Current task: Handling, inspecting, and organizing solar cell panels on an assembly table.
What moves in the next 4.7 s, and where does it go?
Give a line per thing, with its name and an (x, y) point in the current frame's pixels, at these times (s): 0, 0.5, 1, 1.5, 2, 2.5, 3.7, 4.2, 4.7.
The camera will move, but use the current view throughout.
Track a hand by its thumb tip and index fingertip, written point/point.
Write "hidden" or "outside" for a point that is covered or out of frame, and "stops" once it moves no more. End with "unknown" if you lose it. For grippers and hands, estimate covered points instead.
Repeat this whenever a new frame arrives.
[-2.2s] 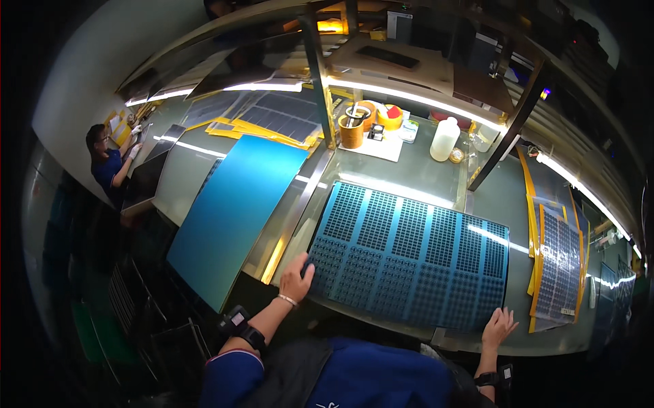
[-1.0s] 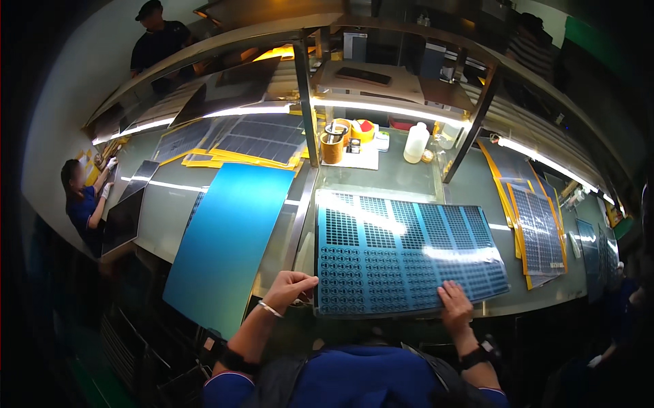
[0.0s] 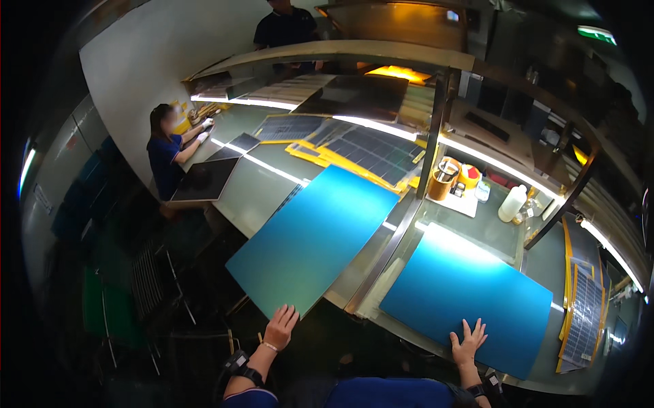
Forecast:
large blue panel: (468, 299) (517, 340) stops
large blue panel: (312, 237) (282, 216) (323, 274) (348, 291) (472, 383) hidden outside outside outside
large film with grid and circle pattern: hidden (281, 216) (322, 274) (350, 296) (379, 293) (424, 286) (406, 276) (417, 284) (443, 292)
left hand: (288, 325)/(295, 310) (155, 287)/(153, 281) (235, 283)/(225, 279) (339, 355)/(338, 349) (315, 279)/(316, 280) (357, 272)/(358, 274) (349, 266)/(339, 259) (370, 254)/(365, 245) unknown
right hand: (455, 335)/(466, 322) (363, 317)/(357, 309) (340, 310)/(337, 307) (363, 334)/(351, 330) outside/(498, 393) unknown

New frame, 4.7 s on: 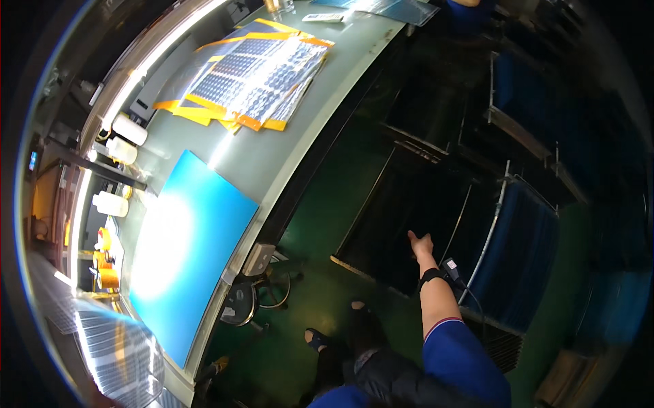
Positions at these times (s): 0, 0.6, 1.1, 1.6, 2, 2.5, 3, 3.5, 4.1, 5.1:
large film with grid and circle pattern: (173, 301) (181, 269) (180, 269) (241, 294) (237, 293) (201, 264) (203, 265) (203, 264) (207, 269) (210, 267)
right hand: (409, 234)/(428, 235) (414, 238)/(421, 232) (409, 227)/(430, 219) (332, 226)/(309, 237) (307, 214)/(305, 202) (260, 163)/(262, 153) (266, 165)/(268, 154) (268, 164)/(270, 153) (203, 161)/(200, 151) (211, 159)/(209, 149)

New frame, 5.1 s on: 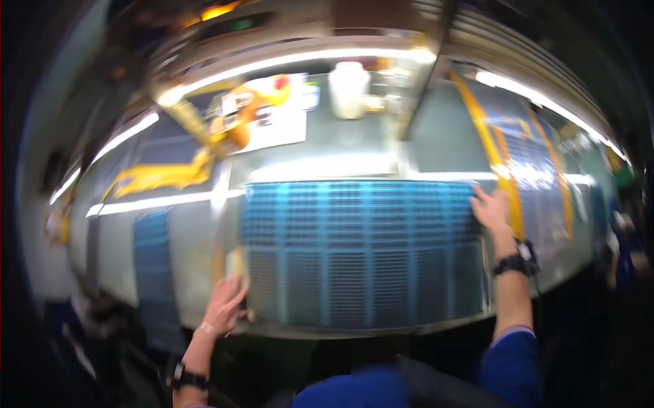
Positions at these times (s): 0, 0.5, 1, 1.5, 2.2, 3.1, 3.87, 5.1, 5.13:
large film with grid and circle pattern: (363, 253) (342, 226) stops
left hand: (242, 315)/(246, 289) (265, 294)/(249, 279) (271, 203)/(255, 187) (262, 207)/(251, 192) (270, 198)/(260, 188) (274, 191)/(251, 180) (265, 273)/(239, 257) (262, 227)/(245, 214) (256, 227)/(240, 215)
right hand: (475, 202)/(477, 188) (473, 184)/(479, 176) (470, 202)/(478, 187) (459, 284)/(479, 252) (474, 306)/(485, 269) (437, 256)/(435, 231) (445, 267)/(454, 242) (455, 236)/(467, 219) (458, 239)/(471, 221)

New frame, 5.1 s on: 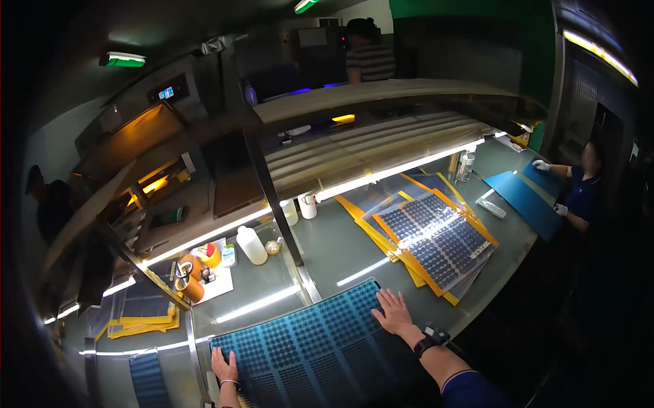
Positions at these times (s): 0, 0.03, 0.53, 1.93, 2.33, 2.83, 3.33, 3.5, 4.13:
large blue panel: (307, 352) (307, 352) (307, 352) (315, 97) (346, 113) hidden hidden hidden hidden
large film with grid and circle pattern: (307, 352) (307, 352) (307, 352) (315, 97) (346, 113) hidden hidden hidden hidden
small film with striped black pattern: (149, 379) (149, 379) (149, 379) (149, 379) (149, 379) (156, 407) (161, 395) hidden hidden
small blue panel: (149, 379) (149, 379) (149, 379) (149, 379) (149, 379) (156, 407) (161, 395) hidden hidden
left hand: (231, 355)/(216, 348) (226, 356)/(212, 350) (278, 401)/(280, 396) outside/(179, 396) outside outside outside outside/(212, 400) outside/(343, 405)
right hand: (375, 310)/(381, 292) (378, 311)/(383, 293) (424, 393)/(422, 366) (378, 223)/(383, 215) (344, 131)/(352, 117) (358, 342)/(358, 331) outside outside outside

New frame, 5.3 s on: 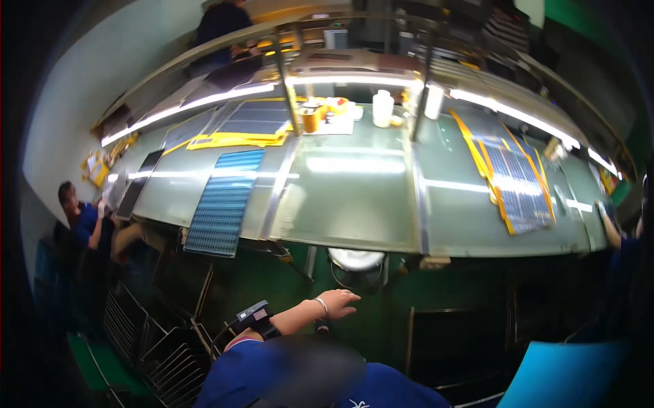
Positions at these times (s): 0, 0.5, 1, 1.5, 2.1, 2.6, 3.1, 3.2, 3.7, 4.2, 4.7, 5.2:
small blue panel: hidden (356, 189) (349, 202) (345, 200) (349, 191) (372, 193) (362, 194) (353, 196) (419, 121) (343, 187) (344, 185) (316, 185)
small film with striped black pattern: (225, 202) (212, 192) (221, 206) (234, 206) (236, 198) stops
small blue panel: (225, 202) (212, 192) (221, 206) (234, 206) (236, 198) stops
left hand: (353, 309)/(358, 297) (248, 214)/(238, 201) (264, 220)/(257, 210) (207, 232)/(203, 231) (257, 221)/(248, 210) (267, 225)/(268, 217) (279, 226)/(279, 224) (279, 227)/(280, 222) (267, 232)/(269, 226) (261, 248)/(263, 245) (242, 262)/(239, 244) (254, 260)/(250, 253)

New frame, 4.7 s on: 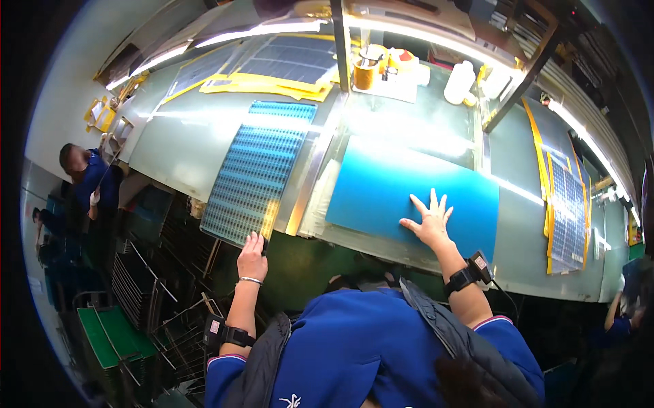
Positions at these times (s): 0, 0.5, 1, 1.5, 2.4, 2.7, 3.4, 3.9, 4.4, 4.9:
small blue panel: (414, 199) (379, 196) stops
small film with striped black pattern: (257, 171) (261, 170) (269, 168) (269, 175) (268, 168) (195, 141) (357, 235) (412, 203) stops
left hand: (262, 258)/(260, 235) (277, 254)/(273, 245) (279, 250)/(276, 239) (274, 259)/(273, 252) (267, 231)/(267, 225) (282, 198)/(272, 181) (273, 251)/(279, 245) (327, 213)/(329, 183) (331, 221)/(347, 197) (329, 225)/(349, 196)
right hand: (401, 221)/(413, 195) (294, 187)/(288, 173) (302, 174)/(295, 163) (303, 184)/(294, 172) (295, 184)/(291, 183) (218, 78)/(215, 80) (380, 291)/(395, 275) (489, 249)/(492, 242) (494, 243)/(499, 238) (496, 245)/(500, 239)

